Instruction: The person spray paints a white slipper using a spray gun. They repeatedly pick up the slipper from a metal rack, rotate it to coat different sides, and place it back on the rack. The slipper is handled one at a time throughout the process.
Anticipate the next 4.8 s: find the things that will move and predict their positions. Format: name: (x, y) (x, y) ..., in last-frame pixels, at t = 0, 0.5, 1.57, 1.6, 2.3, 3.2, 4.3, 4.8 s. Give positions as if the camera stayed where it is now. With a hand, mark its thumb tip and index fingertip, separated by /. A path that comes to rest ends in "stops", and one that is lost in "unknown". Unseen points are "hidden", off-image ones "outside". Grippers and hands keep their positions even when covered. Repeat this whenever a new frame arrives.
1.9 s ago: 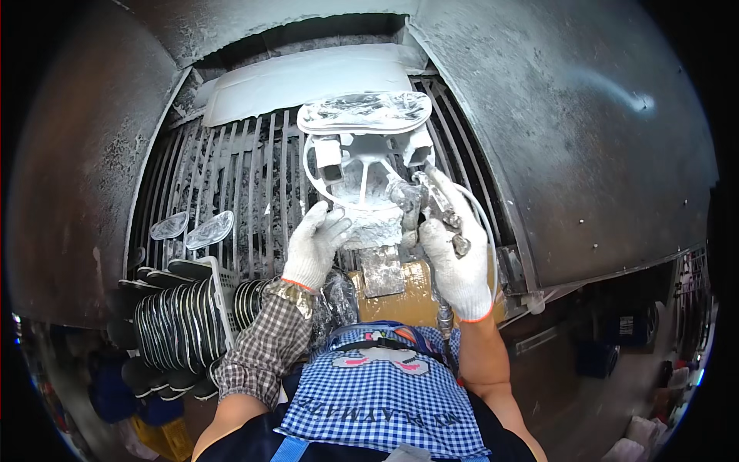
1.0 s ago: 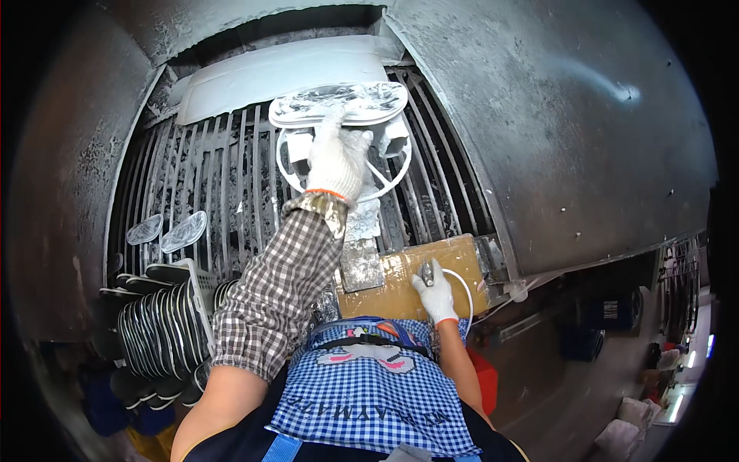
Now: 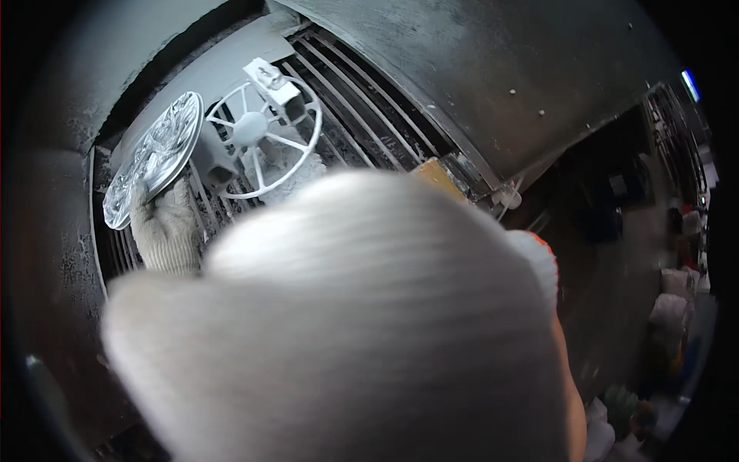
metal spray gun: (393, 216) (385, 214) (378, 238) (378, 237) (391, 227) (408, 222) (404, 217) (402, 217)
plastic-wrapped slipper: (155, 158) (130, 212) (226, 257) (226, 257) (186, 255) stops
plastic-wrapped slipper: (309, 280) (309, 280) (309, 280) (309, 280) (309, 280) (311, 282) (197, 89) (201, 94)
left hand: (141, 185)/(150, 167) (134, 224)/(136, 212) (238, 252)/(239, 245) (237, 252)/(238, 245) (237, 247)/(241, 245) (296, 261)/(291, 249) (159, 112)/(161, 99) (165, 116)/(160, 112)
right hand: (257, 399)/(193, 399) (194, 399)/(143, 392) (387, 225)/(377, 205) (387, 225)/(378, 205) (396, 229)/(390, 213) (408, 248)/(423, 204) (400, 231)/(403, 201) (398, 229)/(402, 202)

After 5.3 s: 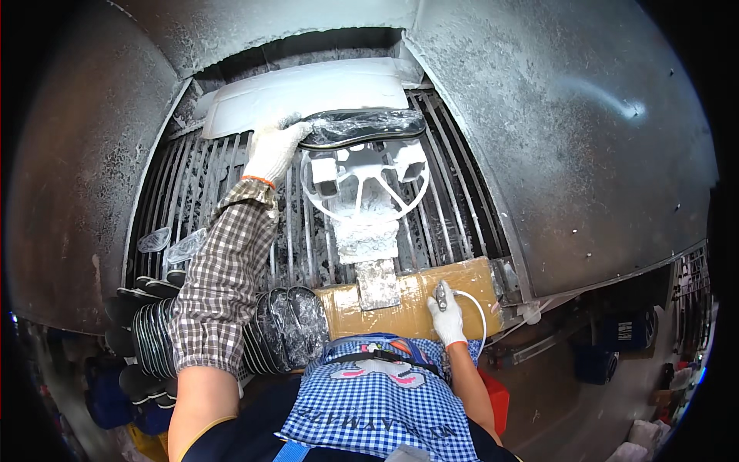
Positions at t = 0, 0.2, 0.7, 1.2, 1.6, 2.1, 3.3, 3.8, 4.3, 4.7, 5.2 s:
metal spray gun: (441, 296) (440, 297) (456, 252) (402, 215) (414, 200) (433, 197) (475, 195) (502, 211) (497, 223) (476, 224) (452, 207)
left hand: (305, 124)/(300, 116) (300, 121)/(298, 119) (334, 233)/(334, 219) (359, 234)/(368, 218) (359, 232)/(367, 214) (361, 231)/(369, 214) (344, 230)/(356, 215) (309, 221)/(321, 207) (338, 226)/(352, 212) (310, 220)/(325, 205) (289, 203)/(299, 196)
right hand: (431, 301)/(444, 281) (432, 300)/(444, 282) (445, 259)/(456, 232) (388, 244)/(398, 176) (404, 209)/(416, 170) (415, 210)/(434, 171) (464, 199)/(476, 170) (494, 218)/(504, 188) (495, 231)/(499, 198) (471, 237)/(476, 202) (442, 218)/(451, 182)

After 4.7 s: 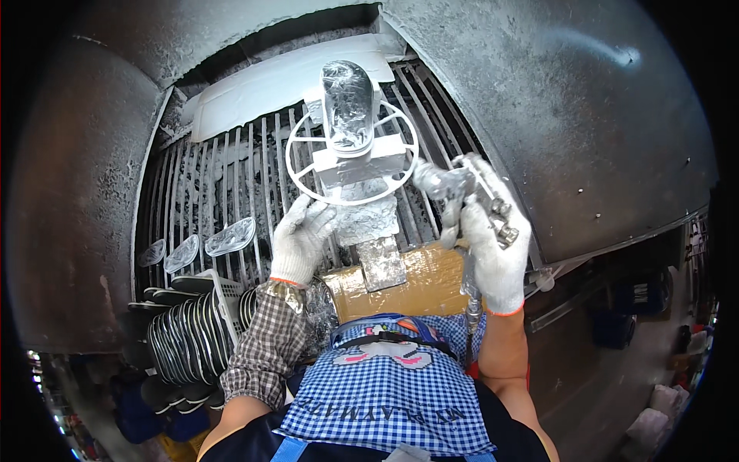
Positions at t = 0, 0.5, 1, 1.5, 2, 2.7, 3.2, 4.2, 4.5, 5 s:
metal spray gun: (468, 191) (440, 175) (436, 183) (443, 165) (466, 157) (502, 150) (499, 176) (457, 195) (434, 165) (469, 137)
plastic-wrapped slipper: (348, 107) (348, 109) (346, 109) (348, 108) (348, 108) (352, 110) (353, 113) (338, 115) stops
left hand: (299, 208)/(314, 190) (276, 194)/(287, 185) (266, 189)/(279, 180) (257, 177)/(269, 172) (321, 212)/(334, 202) (291, 205)/(309, 192) (311, 208)/(321, 201) (281, 203)/(293, 194) (295, 217)/(307, 209) (314, 220)/(328, 207)
right hand: (463, 206)/(465, 167) (430, 188)/(436, 149) (425, 200)/(431, 154) (432, 176)/(439, 139) (455, 166)/(461, 135) (491, 159)/(499, 130) (489, 190)/(496, 153) (451, 209)/(453, 166) (425, 175)/(431, 140) (455, 140)/(467, 112)

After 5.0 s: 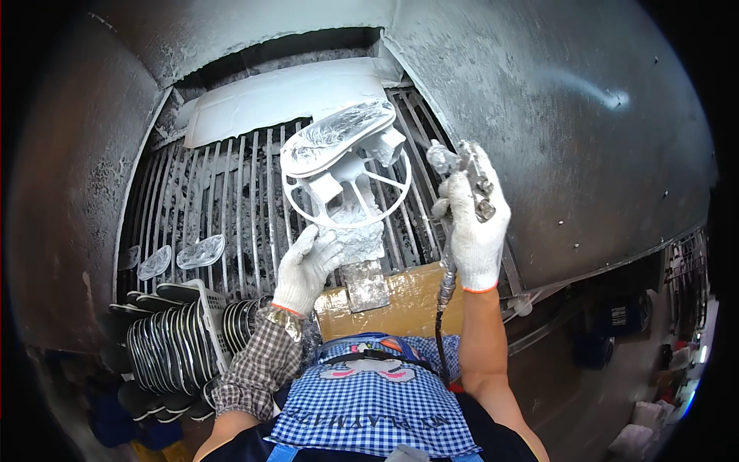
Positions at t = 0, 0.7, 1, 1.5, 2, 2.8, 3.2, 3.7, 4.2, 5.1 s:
metal spray gun: (465, 173) (435, 207) (448, 260) (437, 290) (445, 289) (444, 292) (444, 292) (444, 293) (440, 293) (434, 293)
plastic-wrapped slipper: (338, 136) (339, 131) (336, 133) (330, 132) (272, 149) (259, 244) (239, 227) (252, 224) stops
plastic-wrapped slipper: (311, 334) (311, 334) (311, 334) (311, 334) (311, 334) (311, 334) (311, 334) (303, 328) (349, 253) (342, 131)
left hand: (306, 240)/(320, 228) (295, 231)/(307, 219) (345, 203)/(358, 196) (360, 135)/(355, 132) (320, 163)/(311, 143) (270, 241)/(274, 236) (280, 234)/(281, 238) (300, 306)/(294, 296) (332, 230)/(340, 202) (294, 125)/(287, 117)
right hand: (453, 176)/(465, 150) (430, 219)/(436, 182) (436, 260)/(450, 243) (427, 287)/(442, 275) (434, 288)/(444, 276) (434, 292)/(445, 277) (432, 292)/(444, 278) (431, 293)/(443, 279) (426, 296)/(438, 284) (423, 295)/(436, 279)

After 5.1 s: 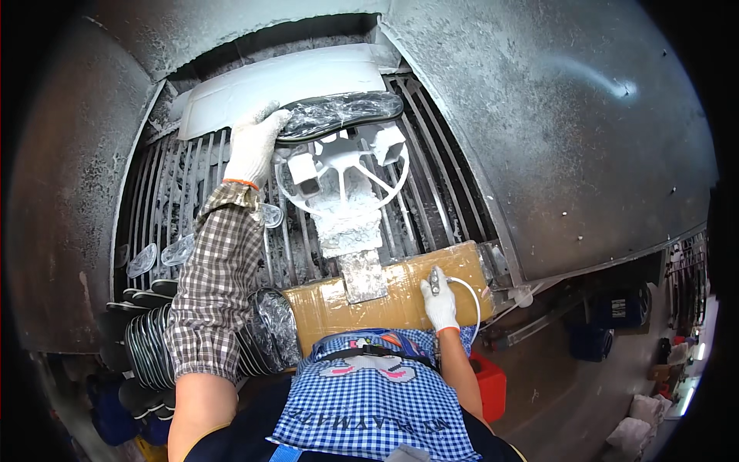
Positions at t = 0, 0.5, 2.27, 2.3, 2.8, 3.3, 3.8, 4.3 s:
metal spray gun: (434, 282) (435, 281) (403, 182) (403, 182) (410, 180) (445, 175) (445, 172) (473, 178)
left hand: (286, 111)/(279, 103) (278, 119)/(270, 113) (336, 228)/(343, 207) (335, 228)/(343, 207) (336, 224)/(347, 208) (334, 225)/(345, 211) (323, 225)/(335, 208) (296, 218)/(311, 206)
right hand: (423, 283)/(436, 268) (424, 283)/(438, 267) (390, 193)/(399, 156) (391, 193)/(401, 156) (398, 195)/(407, 157) (424, 181)/(443, 149) (433, 173)/(443, 143) (467, 180)/(474, 151)

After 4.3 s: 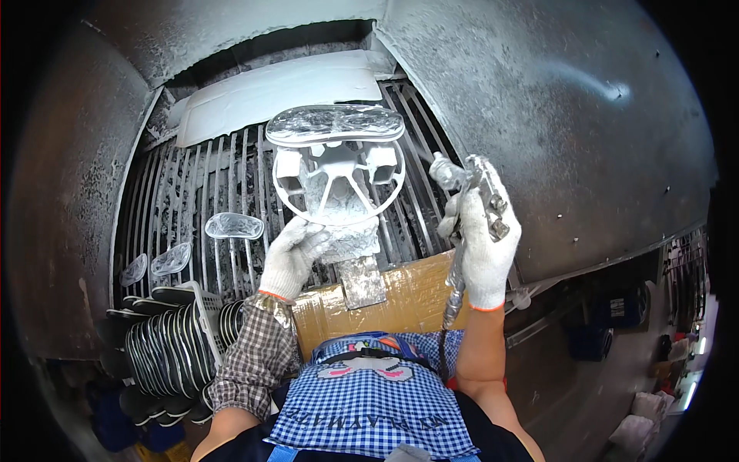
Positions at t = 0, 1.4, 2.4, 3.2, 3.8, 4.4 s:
metal spray gun: (476, 188) (452, 216) (443, 192) (471, 190) (451, 216) (490, 195)
plastic-wrapped slipper: (335, 125) (351, 130) stops
left hand: (299, 227)/(313, 215) (262, 208)/(286, 202) (232, 181)/(257, 177) (229, 156)/(249, 157) (334, 230)/(347, 217) (313, 226)/(328, 216)
right hand: (470, 191)/(476, 162) (444, 231)/(445, 192) (432, 201)/(439, 169) (461, 196)/(467, 167) (442, 231)/(450, 190) (480, 200)/(486, 169)

